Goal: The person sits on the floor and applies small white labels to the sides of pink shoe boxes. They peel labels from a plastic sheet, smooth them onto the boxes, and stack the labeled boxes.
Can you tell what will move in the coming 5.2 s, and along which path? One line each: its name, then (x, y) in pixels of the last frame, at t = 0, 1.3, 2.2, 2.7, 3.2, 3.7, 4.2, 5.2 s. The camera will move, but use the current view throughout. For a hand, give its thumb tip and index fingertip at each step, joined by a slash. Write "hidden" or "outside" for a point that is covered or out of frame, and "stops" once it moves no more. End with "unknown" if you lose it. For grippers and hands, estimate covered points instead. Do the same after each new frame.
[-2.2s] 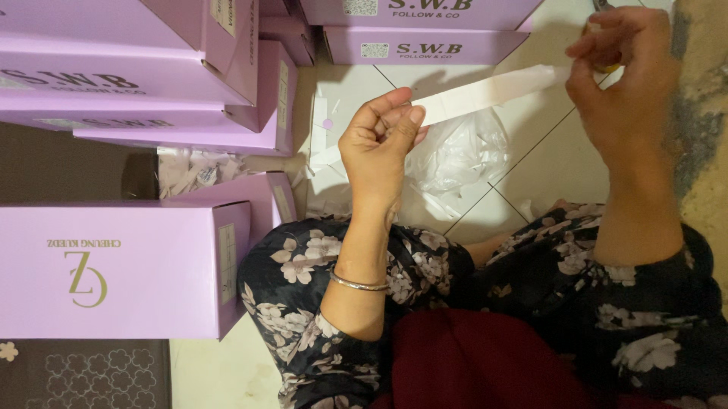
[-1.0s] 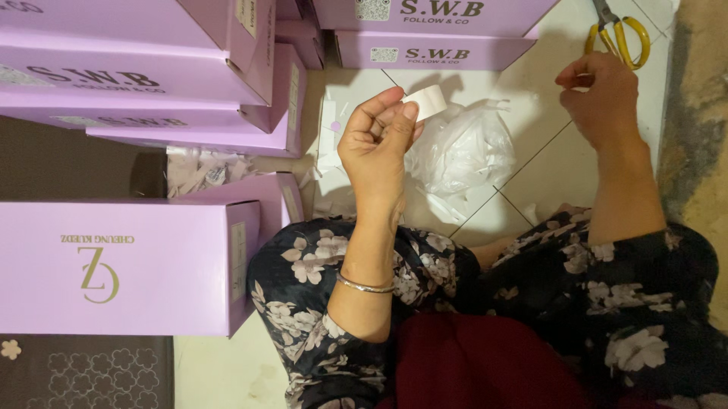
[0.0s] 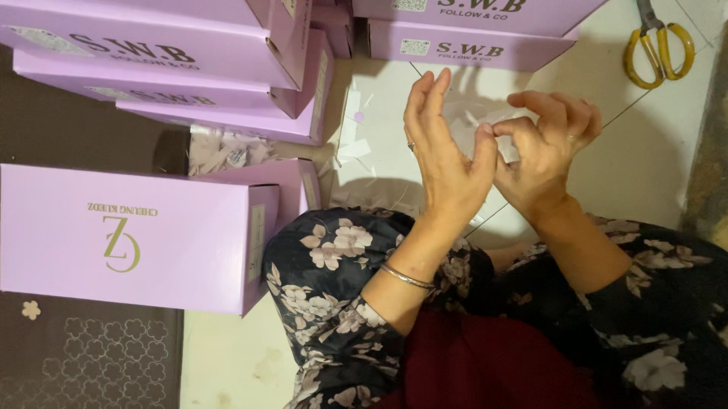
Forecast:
pink CZ shoe box: (134, 237) (134, 237) (134, 237) (129, 250) (248, 305) (502, 172) (507, 129) (508, 138)
white printed label: hidden (512, 87) (554, 27) (569, 4) outside outside (626, 90) (534, 111)
left hand: (484, 128)/(443, 81) (489, 111)/(480, 106) (300, 218)/(173, 222) (196, 286)/(121, 281) outside/(147, 361) (451, 155)/(403, 112) (457, 108)/(438, 73) (477, 130)/(465, 128)
right hand: (482, 134)/(499, 137) (539, 88)/(538, 88) (568, 81)/(575, 67) (563, 76)/(596, 31) (597, 58)/(637, 12) (695, 25)/(714, 9) (635, 101)/(634, 89) (590, 116)/(581, 120)

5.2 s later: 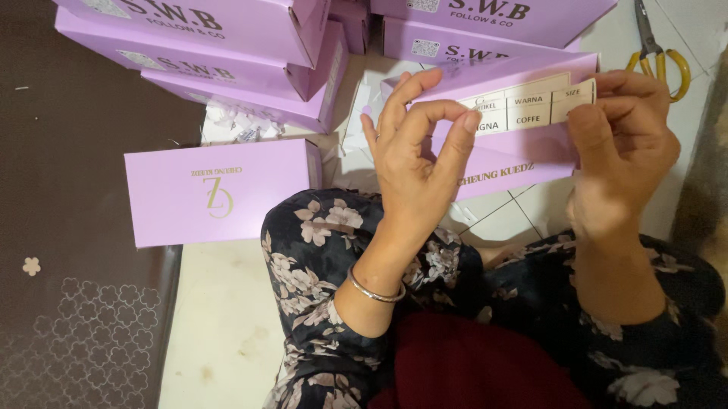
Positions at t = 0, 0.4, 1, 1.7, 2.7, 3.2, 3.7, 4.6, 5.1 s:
white printed label: (529, 108) (529, 112) (526, 115) (524, 116) (519, 117) (522, 120) (517, 119) hidden hidden
left hand: (475, 122)/(464, 120) (475, 124)/(461, 129) (475, 130)/(461, 129) (476, 130)/(460, 127) (469, 128)/(439, 120) (486, 133)/(430, 85) (475, 126)/(438, 94) unknown
right hand: (579, 115)/(572, 121) (575, 108)/(579, 123) (568, 116)/(588, 133) (561, 116)/(592, 136) (566, 108)/(586, 73) (554, 108)/(580, 62) (642, 77)/(586, 72) (638, 61)/(632, 42) (622, 76)/(635, 49)

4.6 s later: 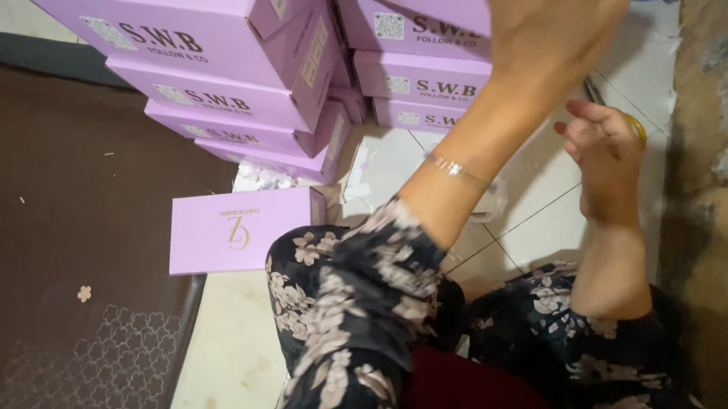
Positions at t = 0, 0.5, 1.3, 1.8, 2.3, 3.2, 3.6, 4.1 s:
pink CZ shoe box: (245, 229) (245, 229) (245, 229) (245, 227) (221, 225) (157, 239) (131, 291) (198, 291)
clear plastic bag of labels: hidden hidden (462, 174) (482, 188) (516, 173) (520, 189) (507, 186) (468, 185)
right hand: (577, 121)/(571, 108) (567, 133)/(574, 113) (476, 208)/(486, 192) (500, 220)/(513, 201) (524, 211)/(539, 200) (550, 200)/(568, 193) (516, 218)/(536, 188) (486, 192)/(487, 182)

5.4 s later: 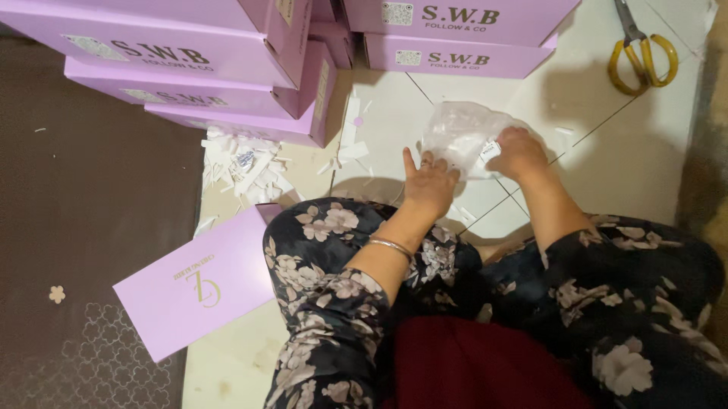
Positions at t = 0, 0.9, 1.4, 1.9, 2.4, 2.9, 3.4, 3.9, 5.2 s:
clear plastic bag of labels: (472, 139) (465, 140) (456, 146) (454, 146) (457, 146) (455, 139) (454, 136) (457, 144) (459, 138)
left hand: (444, 186)/(455, 172) (470, 154)/(466, 153) (440, 179)/(442, 164) (442, 174)/(448, 160) (444, 172)/(449, 163) (443, 167)/(452, 158) (445, 163)/(455, 154) (440, 182)/(440, 173) (445, 165)/(453, 158)
right hand: (480, 162)/(493, 134) (458, 178)/(463, 141) (460, 184)/(460, 144) (462, 163)/(458, 149) (460, 182)/(463, 161) (463, 174)/(460, 153) (471, 144)/(463, 141) (474, 162)/(469, 152) (505, 140)/(491, 132)

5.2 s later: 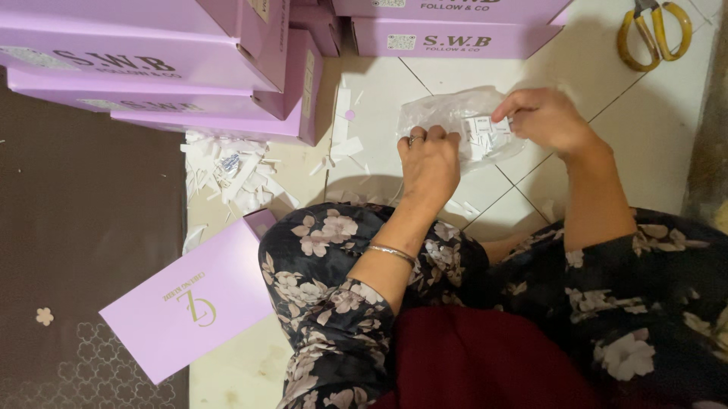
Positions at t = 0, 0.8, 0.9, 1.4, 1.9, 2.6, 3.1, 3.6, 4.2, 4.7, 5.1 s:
clear plastic bag of labels: (458, 125) (442, 132) (442, 132) (455, 129) (447, 144) (458, 150) (452, 148) (452, 148) (452, 148) (447, 140) (453, 143)
white printed label: hidden hidden hidden hidden hidden (486, 123) (485, 121) (497, 139) (502, 125) hidden hidden
left hand: (444, 155)/(452, 146) (487, 134)/(481, 89) (471, 130)/(478, 88) (275, 152)/(282, 152) (421, 133)/(408, 112) (476, 118)/(478, 90) (482, 123)/(479, 106) (486, 131)/(492, 126) (470, 139)/(471, 129) (434, 145)/(435, 139) (435, 142)/(436, 136)
right hand: (507, 125)/(492, 117) (482, 97)/(480, 83) (477, 105)/(472, 90) (479, 118)/(483, 125) (472, 143)/(473, 127) (487, 129)/(495, 117) (510, 112)/(505, 99) (524, 107)/(513, 95) (532, 103)/(529, 94) (474, 138)/(472, 134) (499, 142)/(477, 121)

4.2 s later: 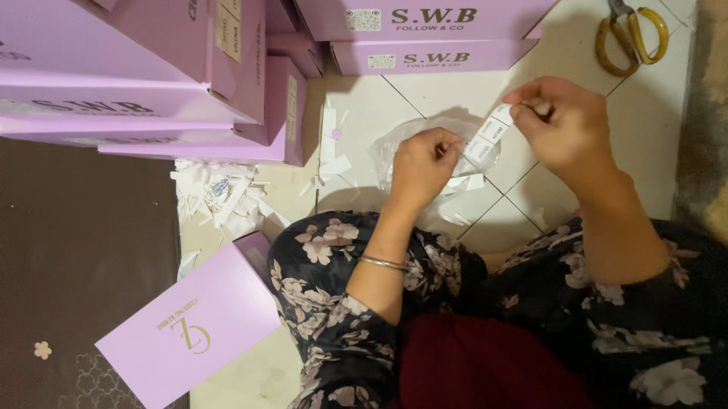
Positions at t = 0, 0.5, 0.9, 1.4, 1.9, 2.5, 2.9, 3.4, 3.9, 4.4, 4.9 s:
clear plastic bag of labels: (438, 161) (435, 152) (441, 155) (445, 150) (449, 173) stops
left hand: (457, 150)/(458, 140) (424, 156)/(425, 149) (424, 153)/(425, 147) (432, 161)/(433, 157) (438, 132)/(435, 119) (446, 126)/(440, 124) (428, 112)/(428, 110) (414, 109)/(412, 104) (425, 117)/(424, 105) (454, 120)/(450, 108) (454, 122)/(451, 116)
right hand: (515, 113)/(512, 104) (463, 148)/(460, 144) (487, 151)/(465, 130) (444, 162)/(455, 136) (460, 142)/(472, 139) (469, 132)/(468, 130) (471, 148)/(468, 140) (481, 140)/(469, 131) (483, 115)/(476, 100) (473, 123)/(470, 108) (477, 120)/(477, 117)

